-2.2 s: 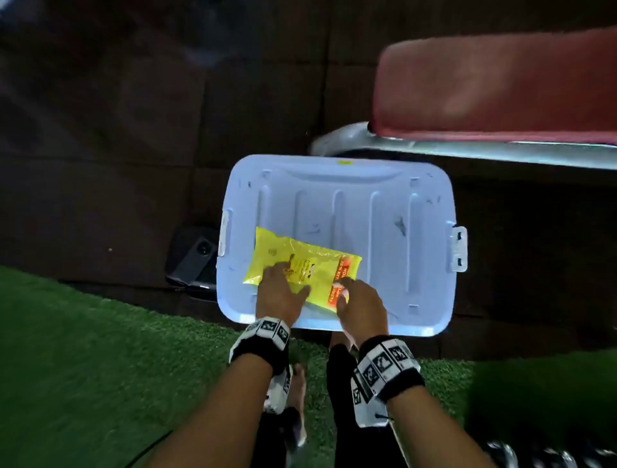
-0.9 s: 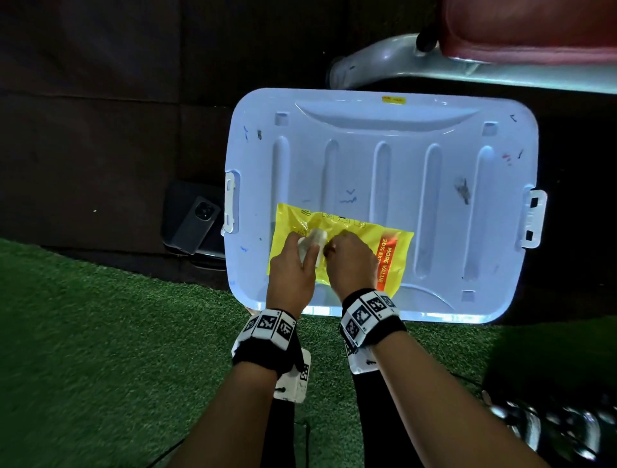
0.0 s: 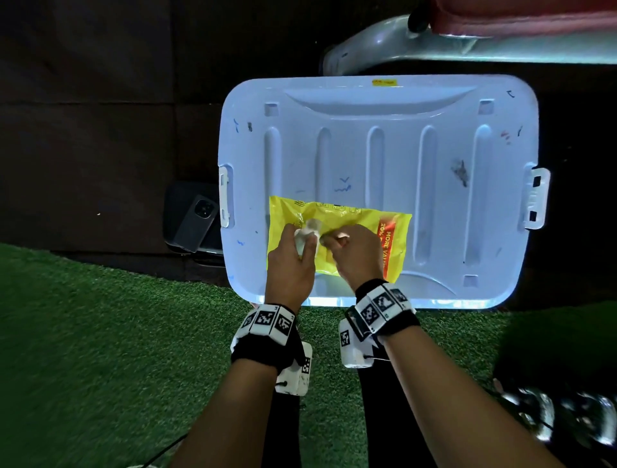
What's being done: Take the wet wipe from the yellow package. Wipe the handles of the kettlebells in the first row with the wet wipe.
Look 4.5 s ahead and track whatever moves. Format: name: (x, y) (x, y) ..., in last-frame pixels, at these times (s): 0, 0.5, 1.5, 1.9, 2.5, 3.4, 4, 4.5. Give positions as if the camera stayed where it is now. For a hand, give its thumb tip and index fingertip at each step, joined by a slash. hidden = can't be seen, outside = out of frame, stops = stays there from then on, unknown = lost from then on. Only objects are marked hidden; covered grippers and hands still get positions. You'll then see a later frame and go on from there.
yellow wet wipe package: (337, 236) (333, 232) (340, 231) (342, 233) (416, 310) hidden hidden hidden
white wet wipe: hidden (360, 244) (379, 234) (413, 249) outside (574, 452) (560, 428) (557, 425)
small black kettlebell with chrome handle: hidden hidden hidden hidden (550, 433) (550, 433) (546, 426) (539, 415)
left hand: (313, 233)/(304, 240) (309, 231)/(300, 235) (340, 266)/(337, 226) (339, 260)/(332, 222) (523, 413)/(555, 406) (507, 379)/(531, 370) (516, 405)/(518, 387) (515, 403)/(520, 384)
right hand: (323, 238)/(324, 242) (399, 225)/(402, 227) (391, 248)/(380, 232) (430, 265)/(420, 241) outside (577, 455)/(576, 448) (552, 429)/(557, 423) (533, 424)/(549, 423)

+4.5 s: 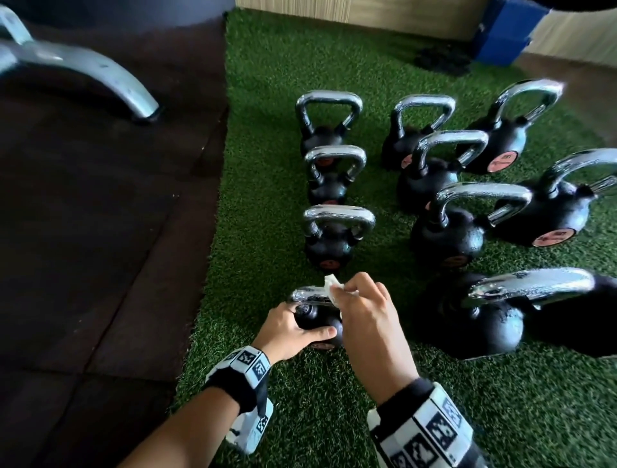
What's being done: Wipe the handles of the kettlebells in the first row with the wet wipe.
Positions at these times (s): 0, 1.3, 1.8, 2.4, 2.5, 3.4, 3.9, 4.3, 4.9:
white wet wipe: (333, 287) (352, 355) (313, 345) (337, 304) (323, 301) (296, 325) (323, 279) (324, 277) (320, 286)
small black kettlebell with chrome handle: (317, 315) (330, 317) (323, 310) (343, 318) (337, 316) (330, 317) (329, 313) (329, 308) (327, 306)
left hand: (335, 330)/(316, 312) (315, 332)/(303, 347) (305, 333)/(318, 320) (335, 309)/(341, 280) (321, 307)/(327, 278) (290, 316)/(294, 305) (319, 280)/(319, 269) (319, 277)/(329, 263) (320, 280)/(325, 268)
right hand: (343, 323)/(329, 299) (355, 350)/(353, 338) (316, 339)/(341, 320) (335, 318)/(345, 316) (336, 316)/(344, 318) (334, 316)/(346, 312) (355, 350)/(342, 340) (322, 315)/(324, 295) (322, 315)/(326, 295)

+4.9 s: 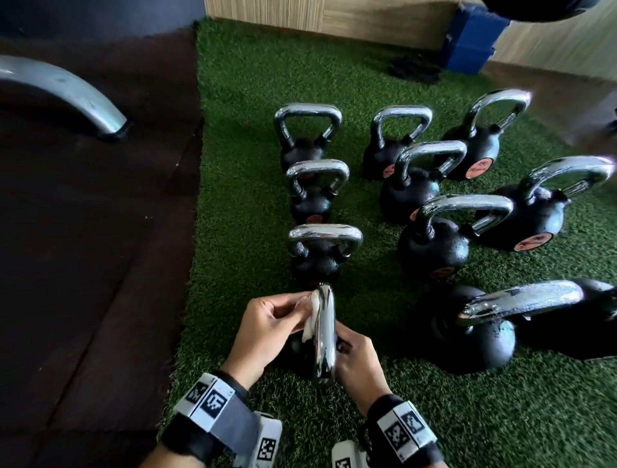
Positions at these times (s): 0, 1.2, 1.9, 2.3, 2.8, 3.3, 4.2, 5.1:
white wet wipe: (310, 315) (292, 333) (353, 310) (335, 307) (332, 290) (314, 304) (318, 363) (305, 326)
small black kettlebell with chrome handle: (318, 335) (317, 339) (317, 339) (323, 341) (321, 329) (309, 322) (312, 335) (314, 346)
left hand: (310, 308)/(314, 294) (285, 331)/(289, 310) (302, 361)/(303, 296) (325, 370)/(314, 310) (323, 369)/(323, 291) (324, 360)/(321, 316) (317, 380)/(327, 311) (319, 380)/(327, 334)
right hand: (313, 342)/(316, 319) (344, 324)/(349, 294) (354, 318)/(356, 300) (328, 312)/(327, 303) (329, 289)/(327, 282) (316, 310)/(315, 300) (316, 351)/(311, 356) (314, 334)/(305, 326)

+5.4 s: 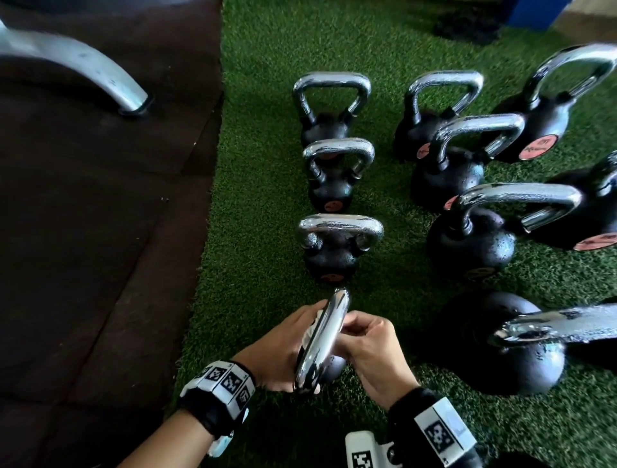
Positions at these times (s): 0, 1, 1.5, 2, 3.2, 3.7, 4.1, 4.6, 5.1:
white wet wipe: (310, 333) (350, 319) (375, 339) (393, 299) (351, 223) (384, 229) (376, 247) (369, 195) (332, 196)
small black kettlebell with chrome handle: (335, 248) (335, 248) (335, 248) (335, 248) (329, 241) (337, 240) (336, 241) (331, 230) (331, 230)
left hand: (335, 384)/(331, 316) (328, 407)/(316, 304) (305, 354)/(304, 313) (276, 315)/(296, 297) (340, 264)/(336, 227) (340, 265)/(338, 226) (340, 266)/(336, 229) (305, 182)/(313, 176) (327, 192)/(336, 185)
right hand: (321, 341)/(327, 332) (345, 314)/(347, 288) (380, 341)/(361, 319) (398, 295)/(378, 281) (362, 221)/(343, 219) (399, 224)/(377, 218) (384, 246)/(374, 237) (378, 198)/(382, 183) (353, 209)/(365, 181)

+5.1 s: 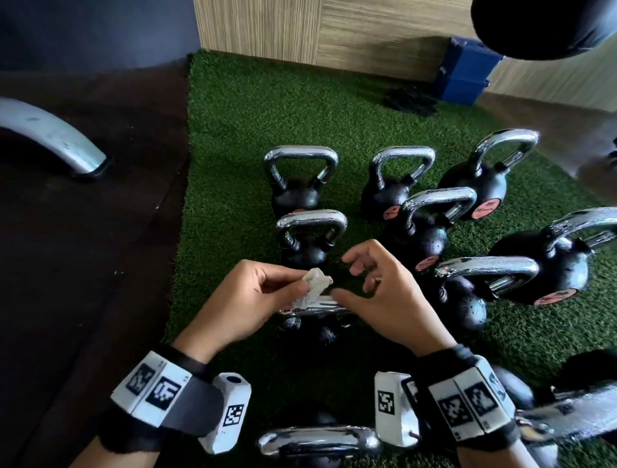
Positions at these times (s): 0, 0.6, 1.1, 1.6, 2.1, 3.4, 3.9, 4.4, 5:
white wet wipe: (313, 287) (301, 301) (270, 310) (275, 308) (305, 288) (311, 335) (307, 344) (306, 281) (346, 286)
small black kettlebell with chrome handle: (313, 325) (321, 322) (316, 322) (316, 316) (318, 313) (323, 312) (319, 312) (324, 321) (317, 316)
left hand: (308, 284)/(317, 272) (290, 317)/(295, 296) (271, 324)/(272, 312) (277, 313)/(273, 303) (311, 287)/(306, 285) (315, 340)/(314, 329) (314, 348)/(313, 340) (305, 282)/(300, 279) (307, 364)/(304, 284)
right hand: (334, 296)/(346, 267) (327, 333)/(334, 315) (328, 331)/(339, 320) (333, 344)/(347, 335) (333, 325)/(328, 312) (318, 323)/(322, 318) (320, 324)/(322, 305) (309, 300)/(310, 265) (343, 284)/(346, 277)

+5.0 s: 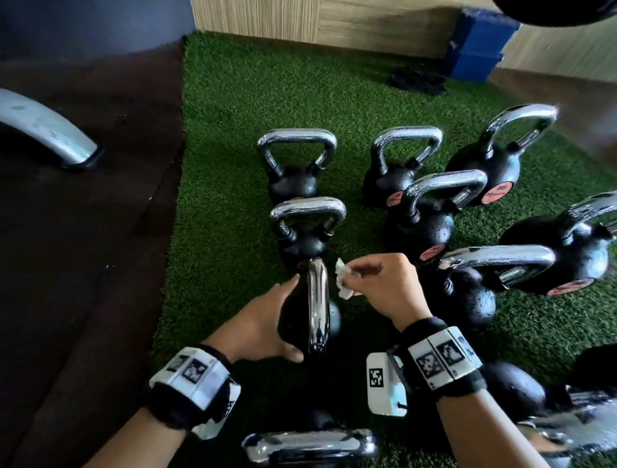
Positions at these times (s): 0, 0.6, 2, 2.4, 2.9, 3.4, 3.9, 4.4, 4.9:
white wet wipe: (343, 279) (324, 267) (314, 327) (321, 329) (324, 337) (303, 282) (330, 275) (302, 289) (335, 295)
small black kettlebell with chrome handle: (313, 311) (315, 309) (300, 290) (306, 297) (311, 306) stops
left hand: (303, 361)/(300, 277) (331, 358)/(312, 276) (310, 346)/(309, 323) (315, 352)/(321, 301) (314, 361)/(321, 281) (312, 362)/(324, 305) (310, 361)/(321, 281) (316, 362)/(324, 283) (329, 351)/(306, 263)
right hand: (340, 278)/(343, 269) (325, 267)/(323, 257) (308, 327)/(311, 313) (312, 325)/(307, 321) (310, 327)/(302, 323) (320, 296)/(315, 285) (316, 286)/(328, 281) (324, 290)/(324, 289) (332, 278)/(312, 267)

